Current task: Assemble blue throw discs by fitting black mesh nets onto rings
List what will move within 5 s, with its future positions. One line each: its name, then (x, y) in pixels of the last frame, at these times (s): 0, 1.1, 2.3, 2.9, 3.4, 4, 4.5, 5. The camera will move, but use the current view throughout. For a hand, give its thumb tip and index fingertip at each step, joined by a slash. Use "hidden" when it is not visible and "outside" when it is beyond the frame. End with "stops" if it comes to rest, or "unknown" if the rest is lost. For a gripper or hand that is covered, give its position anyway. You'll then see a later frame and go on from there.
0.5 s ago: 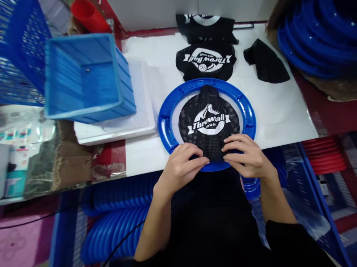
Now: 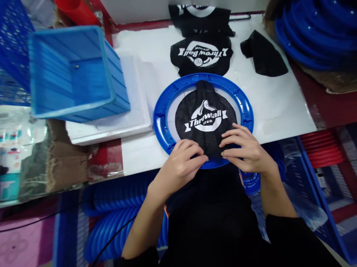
blue plastic ring: (203, 121) (203, 122) (204, 123) (207, 125) (207, 126) (210, 147) (215, 143) (227, 153)
black mesh net with Throw Ball logo: (205, 119) (206, 121) (208, 121) (208, 123) (209, 121) (211, 141) (212, 140) (222, 146)
left hand: (203, 157)/(207, 160) (210, 165)/(208, 169) (202, 163)/(210, 165) (202, 166)/(205, 165) (190, 119)/(189, 115) (191, 141)/(192, 137) (192, 136)/(193, 133) (188, 130)/(190, 128)
right hand: (224, 153)/(222, 158) (225, 154)/(223, 159) (227, 156)/(221, 158) (227, 161)/(219, 161) (223, 160)/(215, 154) (211, 147)/(202, 150) (191, 134)/(189, 137) (192, 126)/(199, 128)

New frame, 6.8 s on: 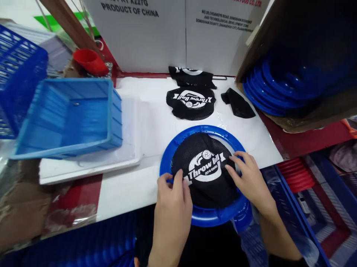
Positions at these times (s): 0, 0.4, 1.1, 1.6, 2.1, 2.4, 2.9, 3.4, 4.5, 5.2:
blue plastic ring: (205, 176) (208, 194) (205, 197) (207, 195) (207, 192) (207, 190) (207, 190) (208, 191) (209, 189) (210, 187)
black mesh net with Throw Ball logo: (205, 169) (208, 186) (206, 185) (207, 184) (207, 184) (207, 183) (207, 182) (208, 183) (210, 180) (212, 179)
left hand: (182, 180)/(183, 171) (196, 197)/(192, 203) (210, 146)/(209, 148) (209, 141)/(209, 145) (209, 140)/(209, 145) (208, 140)/(208, 145) (207, 139)/(208, 144) (206, 140)/(205, 145) (204, 143)/(202, 142) (199, 156)/(197, 148)
right hand: (228, 164)/(227, 156) (215, 155)/(214, 158) (215, 145)/(211, 144) (217, 142)/(211, 144) (216, 142)/(209, 145) (217, 142)/(209, 144) (217, 142)/(207, 144) (210, 141)/(209, 143) (215, 139)/(217, 144) (209, 150)/(204, 149)

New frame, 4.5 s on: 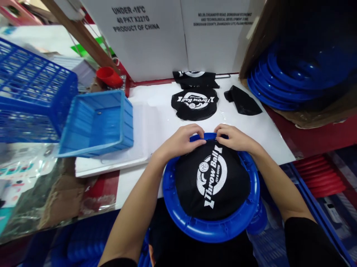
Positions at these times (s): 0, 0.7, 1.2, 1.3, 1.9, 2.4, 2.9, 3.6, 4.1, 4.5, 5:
blue plastic ring: (211, 187) (212, 185) (212, 185) (212, 185) (212, 184) (210, 185) (210, 184) (209, 184) (208, 184) (207, 184) (208, 168)
black mesh net with Throw Ball logo: (212, 178) (214, 177) (214, 176) (213, 176) (212, 176) (211, 176) (211, 176) (209, 174) (209, 175) (208, 174) (207, 160)
left hand: (205, 142)/(204, 141) (202, 154)/(200, 147) (194, 145)/(196, 148) (193, 144)/(196, 147) (190, 142)/(194, 142) (189, 142)/(192, 145) (190, 142)/(195, 146) (196, 137)/(197, 143) (195, 137)/(195, 142) (199, 139)/(200, 140) (191, 133)/(193, 130)
right hand: (217, 138)/(219, 142) (211, 149)/(206, 148) (210, 139)/(212, 140) (210, 137)/(212, 140) (210, 135)/(212, 138) (211, 136)/(214, 140) (209, 136)/(209, 139) (205, 137)/(206, 140) (203, 136)/(206, 139) (203, 137)/(206, 139) (217, 126)/(222, 130)

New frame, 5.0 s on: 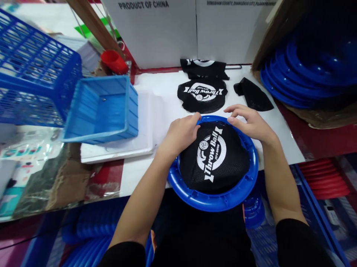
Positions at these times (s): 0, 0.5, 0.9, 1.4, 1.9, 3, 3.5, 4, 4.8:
blue plastic ring: (213, 163) (220, 156) (218, 164) (218, 171) (217, 176) stops
black mesh net with Throw Ball logo: (213, 155) (218, 150) (216, 158) (216, 163) (215, 167) (216, 170) (215, 170) (215, 170) (212, 169)
left hand: (197, 126)/(199, 123) (194, 130)/(192, 128) (197, 125)/(203, 128) (195, 130)/(199, 129) (207, 138)/(209, 137) (210, 145)/(209, 139) (209, 144)/(204, 143) (204, 137)/(201, 138) (200, 132)/(202, 132)
right hand: (226, 120)/(230, 125) (224, 131)/(220, 124) (221, 139)/(222, 134) (221, 141)/(224, 136) (222, 134)/(222, 132) (222, 132)/(223, 134) (221, 131)/(222, 133) (220, 131)/(220, 134) (216, 131)/(214, 130)

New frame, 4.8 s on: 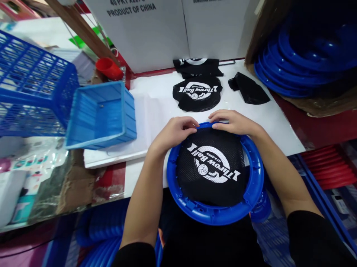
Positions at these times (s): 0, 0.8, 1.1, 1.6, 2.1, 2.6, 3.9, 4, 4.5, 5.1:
blue plastic ring: (215, 174) (213, 172) (214, 172) (212, 172) (214, 172) (214, 172) (216, 162) (215, 163) (205, 154) (212, 164)
black mesh net with Throw Ball logo: (211, 165) (209, 164) (209, 164) (209, 164) (209, 165) (209, 165) (214, 157) (212, 158) (201, 151) (210, 163)
left hand: (197, 130)/(199, 130) (195, 128)/(196, 127) (193, 129)/(194, 126) (192, 131)/(196, 132) (202, 127)/(206, 123) (200, 126)/(204, 122) (191, 118)/(188, 124) (196, 119)/(195, 119) (199, 127)/(200, 122) (203, 144)/(201, 135)
right hand: (212, 128)/(211, 126) (210, 125)/(210, 128) (209, 125)/(210, 128) (210, 126)/(211, 129) (210, 127)/(211, 130) (205, 126)/(207, 129) (217, 127)/(219, 126) (215, 134)/(215, 130) (217, 136)/(220, 135) (219, 145)/(227, 139)

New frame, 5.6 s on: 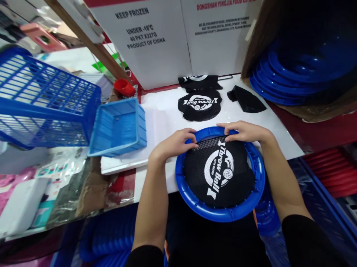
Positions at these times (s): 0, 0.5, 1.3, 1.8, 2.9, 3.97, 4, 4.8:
black mesh net with Throw Ball logo: (218, 170) (217, 167) (215, 165) (214, 165) stops
left hand: (199, 145)/(195, 147) (195, 137)/(194, 140) (194, 133)/(195, 136) (194, 133)/(194, 136) (206, 145)/(204, 140) (202, 131)/(203, 134) stops
right hand: (224, 141)/(230, 139) (226, 135)/(231, 135) (226, 135)/(229, 135) (226, 136)/(229, 136) (222, 143)/(218, 138) (220, 137)/(225, 136) (220, 136)/(225, 136) (220, 133)/(226, 135)

